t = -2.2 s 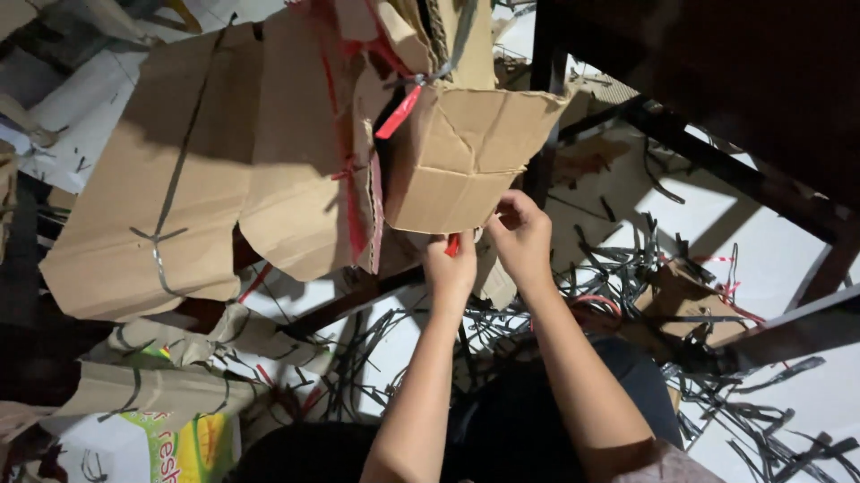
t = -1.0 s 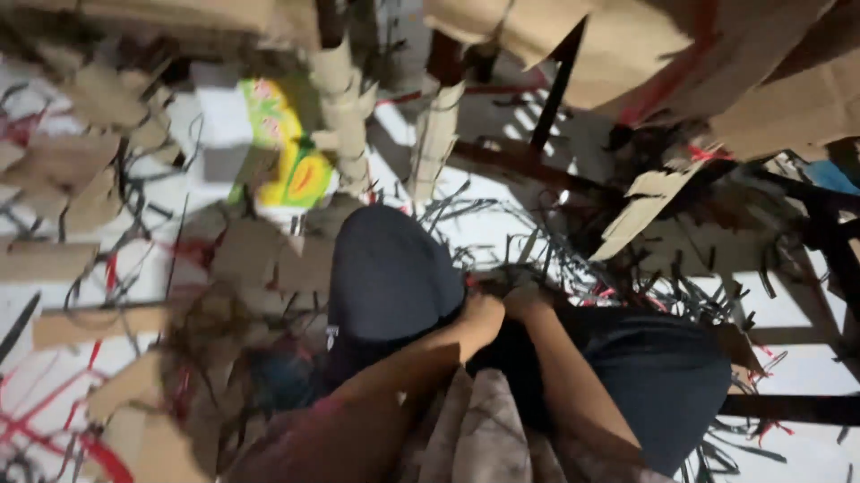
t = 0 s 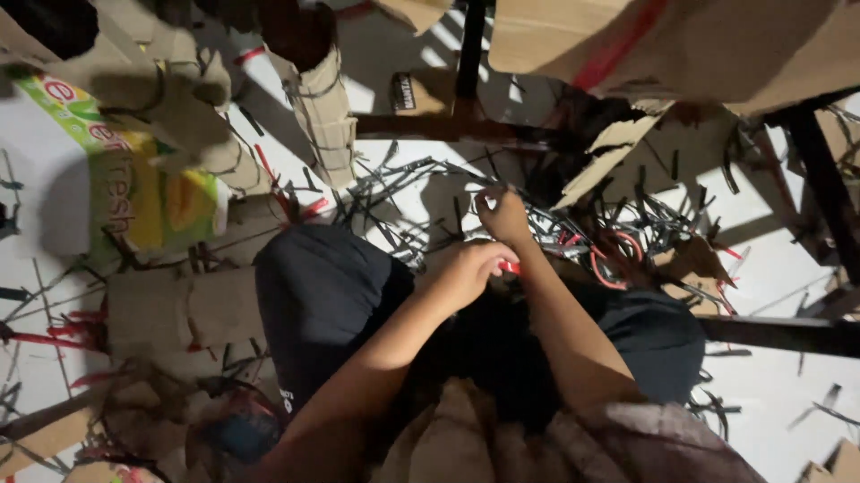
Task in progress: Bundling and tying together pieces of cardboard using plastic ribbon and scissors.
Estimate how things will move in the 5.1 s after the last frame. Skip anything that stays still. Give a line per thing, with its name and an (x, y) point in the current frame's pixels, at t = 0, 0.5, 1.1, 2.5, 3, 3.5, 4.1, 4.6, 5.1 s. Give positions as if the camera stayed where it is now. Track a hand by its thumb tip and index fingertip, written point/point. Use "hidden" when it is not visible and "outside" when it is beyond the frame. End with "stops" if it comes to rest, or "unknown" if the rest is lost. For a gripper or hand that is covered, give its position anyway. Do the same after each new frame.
red-handled scissors: (610, 255) (610, 255) (610, 255) (598, 251) (609, 298) (527, 257) (543, 245) (543, 249) (551, 247)
small red utility knife: (508, 267) (485, 270) stops
black plastic ribbon strip: (482, 203) (512, 196) (512, 222) (479, 187) (473, 183) (475, 178) (464, 182) (423, 190) (419, 204)
left hand: (496, 266)/(511, 265) (472, 197)/(476, 189) (501, 232)/(509, 229) (481, 190)/(445, 200) (472, 182)/(456, 191) (476, 185)/(464, 195) (454, 173)/(452, 193) (415, 191)/(429, 197) (401, 213)/(423, 213)
right hand: (478, 208)/(483, 209) (526, 206)/(521, 195) (525, 223)/(522, 202) (621, 255)/(619, 260) (601, 304)/(607, 292) (546, 229)/(495, 270) (570, 215)/(517, 257) (570, 215)/(525, 259) (572, 215)/(532, 265)

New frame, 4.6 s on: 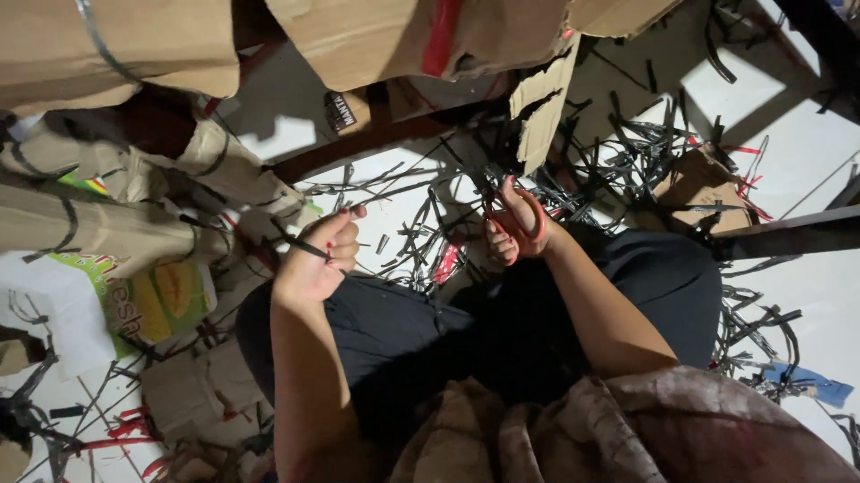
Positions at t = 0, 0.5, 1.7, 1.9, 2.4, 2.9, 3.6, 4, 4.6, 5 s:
red-handled scissors: (503, 212) (506, 209) (498, 284) (500, 269) (524, 273) (467, 260) (480, 248) stops
black plastic ribbon strip: (357, 207) (360, 221) (405, 206) (403, 215) (409, 207) (390, 210) (416, 206) (415, 206) (477, 186) (496, 244)
left hand: (350, 211)/(366, 210) (346, 236)/(368, 227) (432, 202)/(426, 193) (458, 209)/(453, 203) (472, 211)/(469, 203) (454, 204)/(436, 197) (383, 183)/(391, 178) (342, 186)/(343, 175) (507, 222)/(485, 213) (465, 207)/(458, 195)
right hand: (516, 169)/(491, 228) (516, 169)/(498, 231) (498, 289)/(498, 325) (502, 280)/(493, 310) (535, 270)/(525, 318) (473, 263)/(485, 262) (491, 247)/(486, 246) (512, 256)/(504, 253) (525, 252)/(528, 253) (550, 302)/(559, 301)

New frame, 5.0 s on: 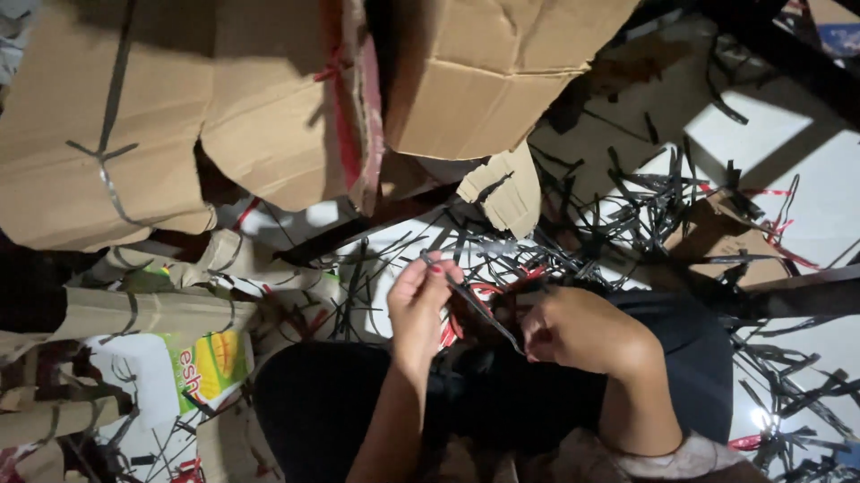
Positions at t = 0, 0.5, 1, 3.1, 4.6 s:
black plastic ribbon strip: (470, 298) (452, 278) (501, 257) (417, 243) (537, 207)
left hand: (440, 266)/(437, 254) (448, 268)/(450, 261) (490, 296)/(485, 273) (301, 242)/(302, 256) (520, 256)/(502, 229)
right hand: (523, 351)/(533, 349) (514, 369)/(511, 353) (497, 283)/(499, 284) (531, 249)/(536, 261) (547, 187)/(532, 196)

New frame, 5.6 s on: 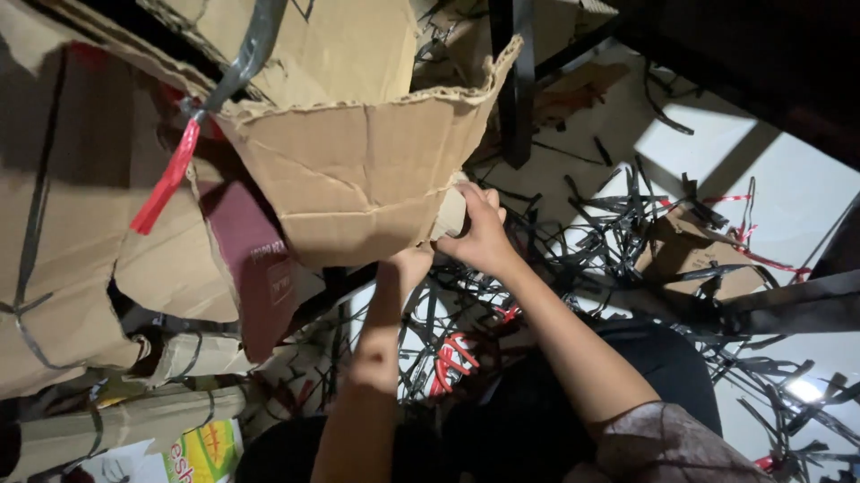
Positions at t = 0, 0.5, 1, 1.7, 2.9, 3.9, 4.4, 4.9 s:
black plastic ribbon strip: hidden hidden hidden (431, 237) (438, 178) (445, 195) (438, 188) hidden
small torn cardboard piece: (450, 211) (451, 205) (440, 210) (438, 214) (440, 222) (444, 233) (435, 227) (457, 237)
left hand: (453, 238)/(420, 218) (452, 249)/(420, 232) (405, 213)/(419, 201) (437, 255)/(423, 241) (449, 228)/(417, 228) (443, 242)/(418, 235) (397, 226)/(423, 230) (402, 222)/(435, 233)
right hand: (438, 240)/(443, 194) (426, 236)/(446, 192) (423, 242)/(431, 179) (440, 239)/(441, 192) (456, 196)/(432, 173) (450, 200)/(444, 198) (446, 195)/(442, 190) (457, 196)/(448, 197)

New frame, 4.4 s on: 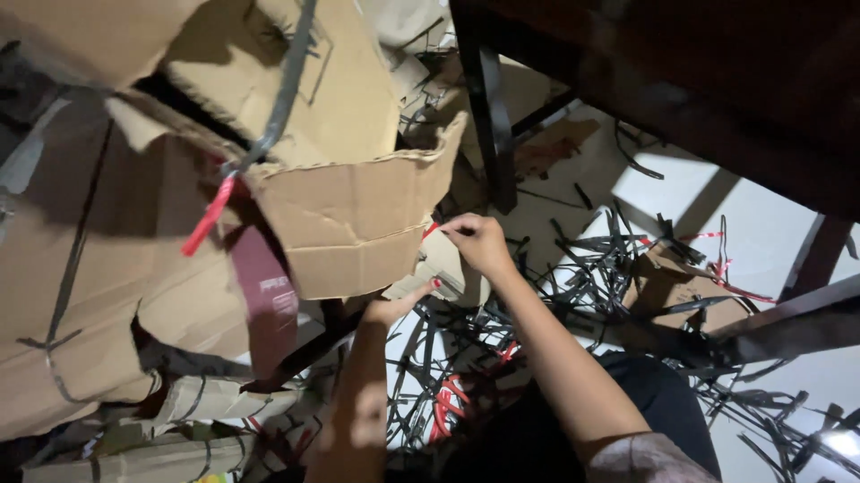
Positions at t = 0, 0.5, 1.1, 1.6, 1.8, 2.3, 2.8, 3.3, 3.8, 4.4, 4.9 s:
small torn cardboard piece: (437, 266) (458, 274) (455, 282) (448, 281) stops
left hand: (402, 266)/(426, 269) (406, 262)/(437, 272) (449, 278)/(423, 268) (449, 281)/(417, 261) (443, 282)/(424, 257) (419, 266)/(427, 248) (432, 277)/(431, 259) (418, 276)/(412, 267) (422, 272)/(421, 261) (422, 268)/(426, 249) (406, 257)/(412, 249)
right hand: (446, 236)/(442, 232) (456, 236)/(448, 238) (467, 238)/(466, 246) (441, 243)/(436, 252) (430, 236)/(436, 233) (428, 224)/(428, 228) (439, 231)/(433, 237) (443, 234)/(444, 238) (434, 240)/(436, 248) (451, 235)/(442, 241) (450, 252)/(448, 240)

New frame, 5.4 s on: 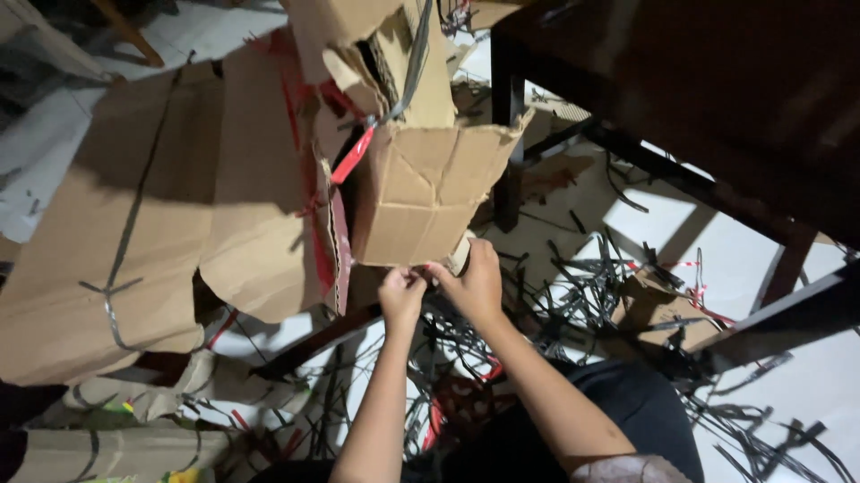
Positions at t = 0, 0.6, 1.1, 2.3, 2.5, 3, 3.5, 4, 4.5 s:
black plastic ribbon strip: (417, 272) (416, 269) (397, 282) (413, 307) (432, 311) (415, 288) (452, 282) (478, 271) (474, 262)
small torn cardboard piece: (457, 256) (455, 251) (457, 256) (463, 247) (473, 243) (450, 260) (468, 247) (472, 248) (478, 253)
left hand: (422, 278)/(418, 273) (429, 265)/(411, 273) (418, 267)/(410, 275) (427, 309)/(425, 300) (441, 314)/(437, 301) (411, 308)/(417, 299) (462, 309)/(468, 307) (483, 286)/(481, 284) (444, 256)/(451, 260)
right hand: (426, 270)/(462, 240) (437, 278)/(465, 228) (430, 267)/(469, 236) (428, 263)/(461, 237) (437, 257)/(473, 233) (431, 273)/(465, 235) (439, 276)/(467, 229) (483, 268)/(478, 255) (480, 267)/(479, 265)

